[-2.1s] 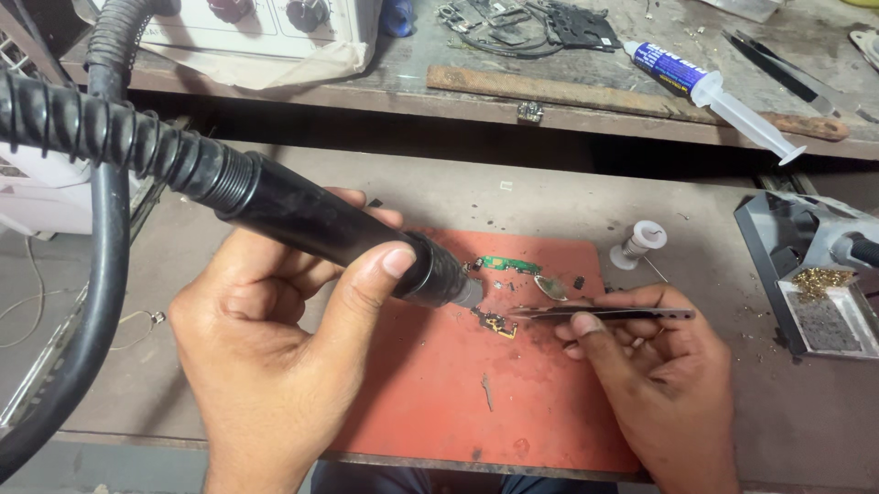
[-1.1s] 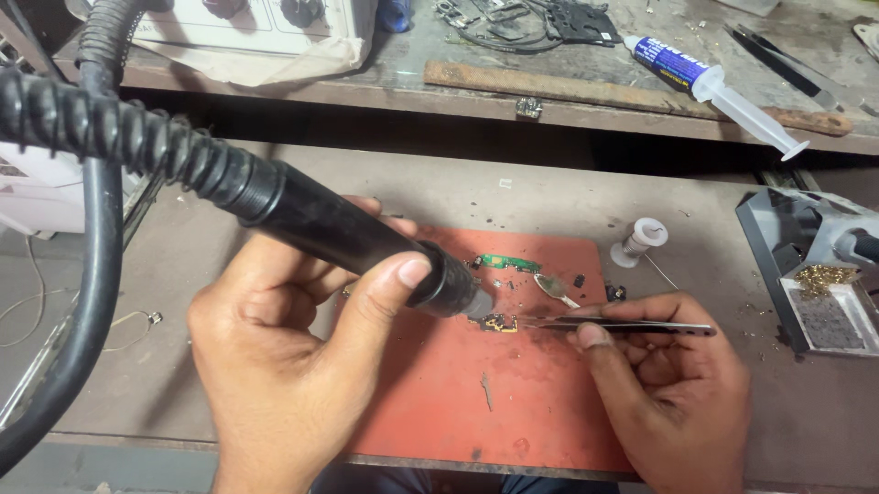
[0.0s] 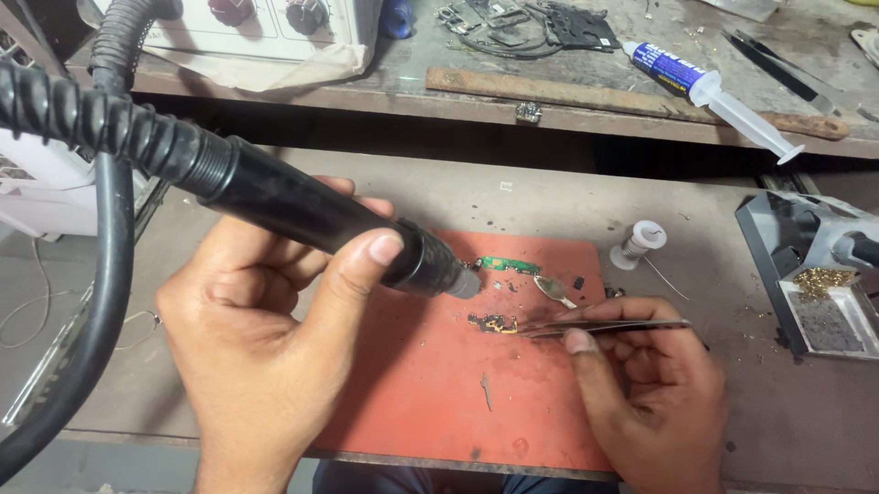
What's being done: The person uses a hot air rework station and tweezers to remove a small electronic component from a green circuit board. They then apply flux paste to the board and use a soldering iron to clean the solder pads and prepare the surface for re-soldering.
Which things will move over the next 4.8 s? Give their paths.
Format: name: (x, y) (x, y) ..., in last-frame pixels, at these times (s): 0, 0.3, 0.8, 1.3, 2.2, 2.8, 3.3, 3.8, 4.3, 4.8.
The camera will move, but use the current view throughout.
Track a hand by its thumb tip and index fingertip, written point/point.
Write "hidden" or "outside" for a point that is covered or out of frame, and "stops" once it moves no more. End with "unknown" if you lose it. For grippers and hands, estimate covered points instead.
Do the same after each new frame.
black hot air gun handpiece: (319, 217) (321, 220) (312, 224) (310, 227) (275, 204) (230, 215) (187, 220) (142, 226) (150, 227) (161, 228)
metal tweezers: (604, 327) (602, 324) (605, 313) (627, 276) (598, 279) (536, 247) (462, 246) (452, 249) (446, 247) (467, 246)
small black and gold circuit board: (494, 324) (492, 324) (498, 312) (513, 277) (520, 259) stops
dark circuit board with gold rectangle: hidden hidden hidden hidden (348, 285) (348, 285) (348, 285) (348, 285) (348, 285) (375, 276)
left hand: (382, 236)/(341, 194) (383, 243)/(347, 198) (377, 243)/(338, 199) (375, 247)/(337, 203) (341, 211)/(302, 175) (304, 230)/(268, 198) (267, 229)/(223, 189) (232, 236)/(182, 200) (240, 233)/(189, 196) (248, 238)/(201, 205)
right hand: (578, 340)/(590, 314) (574, 339)/(586, 310) (581, 326)/(594, 301) (602, 285)/(618, 263) (566, 290)/(582, 269) (532, 253)/(540, 240) (461, 246)/(468, 251) (449, 245)/(458, 252) (441, 250)/(450, 255) (462, 247)/(467, 249)

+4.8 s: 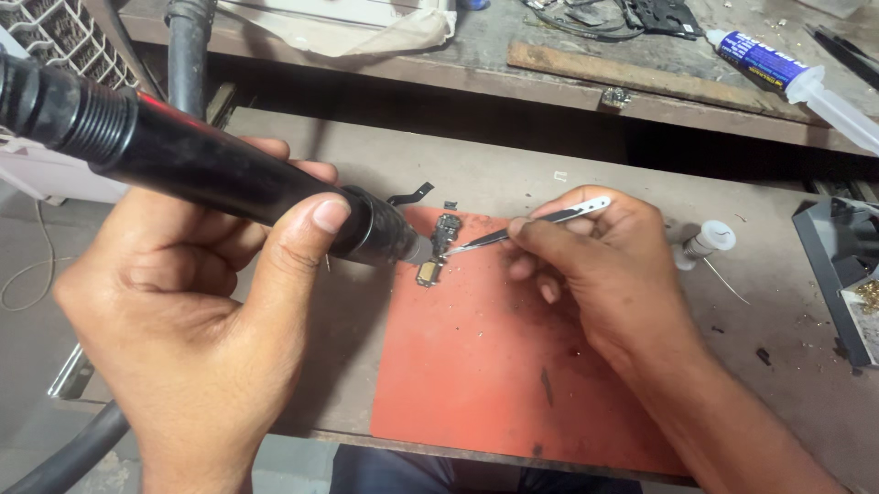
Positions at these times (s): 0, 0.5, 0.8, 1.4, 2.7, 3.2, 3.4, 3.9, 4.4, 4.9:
black hot air gun handpiece: (240, 178) (361, 182) (420, 186) (436, 188) (430, 192) (444, 188) (438, 188) (443, 193) (471, 204) (494, 203)
metal tweezers: (527, 228) (653, 286) (658, 316) (661, 289) (641, 251) (604, 304) (603, 289) (645, 266) (696, 284) (685, 294)
dark circuit board with gold rectangle: (438, 251) (548, 301) (555, 315) (554, 310) (564, 308) (566, 315) (570, 313) (573, 301) stops
left hand: (327, 197)/(279, 157) (444, 210)/(402, 169) (492, 216)/(452, 175) (503, 219)/(468, 177) (501, 222)/(462, 179) (514, 220)/(474, 176) (512, 220)/(471, 179) (514, 225)/(474, 177) (535, 241)/(500, 194) (555, 245)/(525, 219)
right hand: (523, 228)/(527, 231) (660, 289)/(660, 282) (654, 317)/(652, 315) (642, 301)/(643, 279) (633, 259)/(629, 249) (595, 319)/(590, 307) (602, 301)/(591, 286) (634, 276)/(635, 259) (668, 294)/(682, 268) (678, 307)/(683, 280)

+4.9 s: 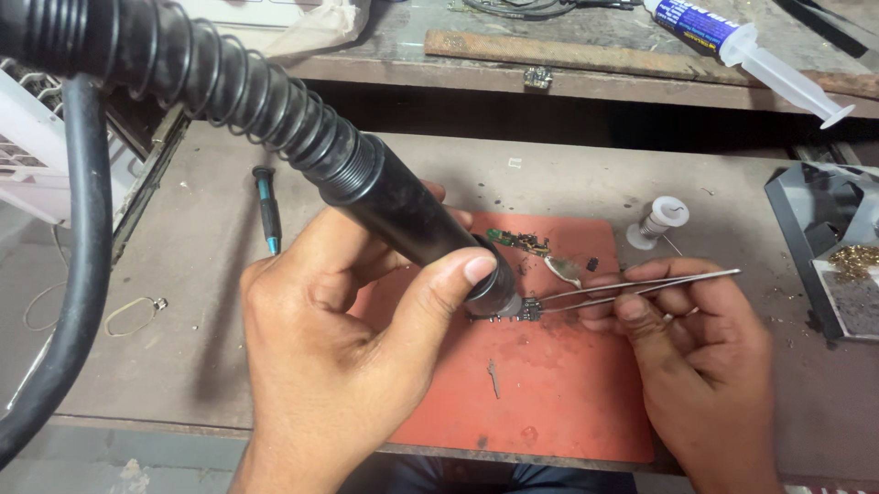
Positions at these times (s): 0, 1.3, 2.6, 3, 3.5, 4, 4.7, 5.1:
black hot air gun handpiece: (412, 220) (422, 209) stops
metal tweezers: (639, 288) (632, 289) (644, 286) (675, 288) (667, 284) (631, 273) stops
white and green toothbrush: (563, 270) (563, 270) (563, 270) (579, 272) (630, 234) stops
left hand: (478, 257)/(447, 233) (483, 240)/(453, 222) (488, 236)/(461, 214) (490, 236)/(459, 214) (486, 239)/(455, 214) (495, 237)/(464, 210) (494, 237)/(467, 218) (494, 238)/(462, 225)
right hand: (633, 302)/(636, 275) (627, 302)/(635, 276) (637, 296)/(647, 274) (649, 297)/(663, 276) (653, 293)/(669, 274) (627, 281)/(632, 265) (637, 287)/(640, 267) (627, 289)/(631, 270)

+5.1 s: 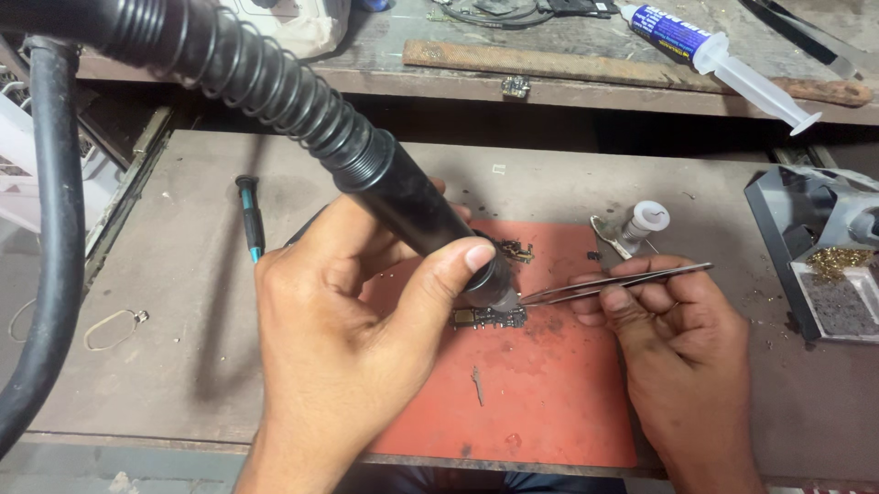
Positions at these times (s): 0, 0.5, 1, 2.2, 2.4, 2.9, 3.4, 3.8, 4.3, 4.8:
left hand: (480, 242)/(449, 230) (493, 242)/(466, 221) (483, 244)/(457, 223) (487, 243)/(459, 226) (477, 240)/(450, 225) (489, 243)/(461, 234) (490, 247)/(463, 238) (478, 246)/(447, 231) (476, 245)/(449, 229) (487, 245)/(460, 231)

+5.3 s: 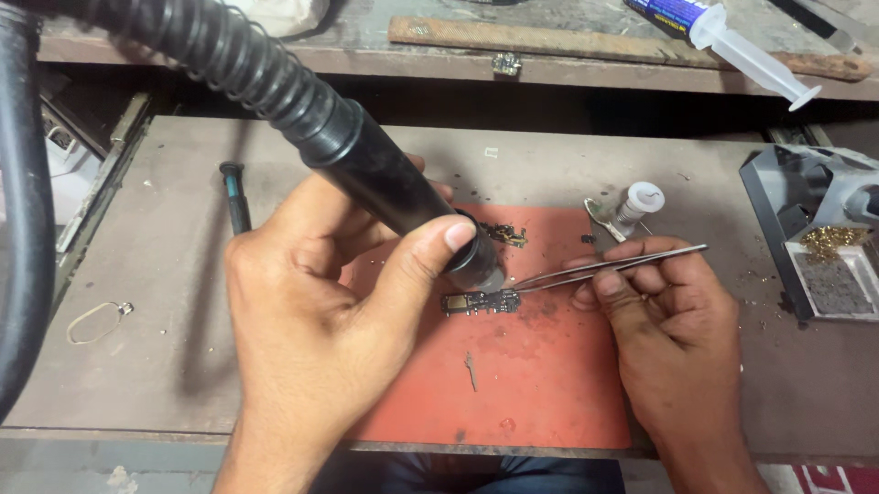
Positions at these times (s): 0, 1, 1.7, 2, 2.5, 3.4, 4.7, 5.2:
left hand: (456, 223)/(430, 213) (459, 225)/(423, 206) (450, 220)/(415, 194) (460, 224)/(425, 212) (451, 226)/(417, 204) (462, 228)/(428, 204) (465, 216)/(430, 194) (462, 224)/(428, 206)

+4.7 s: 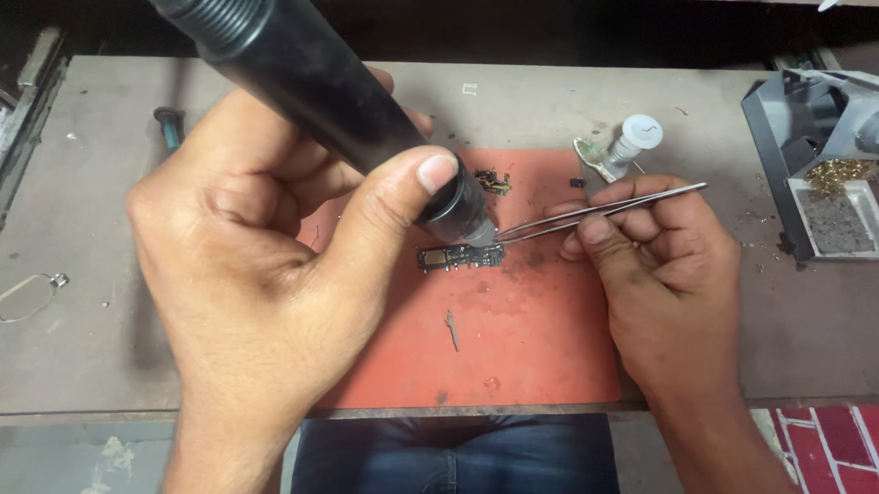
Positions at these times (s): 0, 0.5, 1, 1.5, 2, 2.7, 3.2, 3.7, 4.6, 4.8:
black hot air gun handpiece: (343, 104) (341, 105) (355, 107) (356, 107) (333, 107) (332, 106) (318, 101) (317, 101) (334, 111) (341, 113)
metal tweezers: (600, 211) (598, 212) (599, 212) (600, 212) (597, 213) (605, 211) (601, 176) (596, 186) (619, 217) (611, 220)
left hand: (438, 142)/(393, 115) (435, 153)/(391, 131) (437, 159)/(394, 125) (440, 157)/(396, 144) (421, 155)/(377, 124) (421, 153)/(377, 126) (410, 147)/(367, 121) (404, 147)/(360, 111) (427, 157)/(387, 144) (430, 163)/(390, 154)
right hand: (590, 221)/(597, 201) (589, 221)/(594, 202) (589, 221)/(594, 202) (589, 222)/(597, 201) (584, 222)/(593, 204) (594, 218)/(608, 198) (584, 182)/(595, 162) (585, 198)/(594, 175) (609, 227)/(615, 207) (602, 231)/(607, 209)

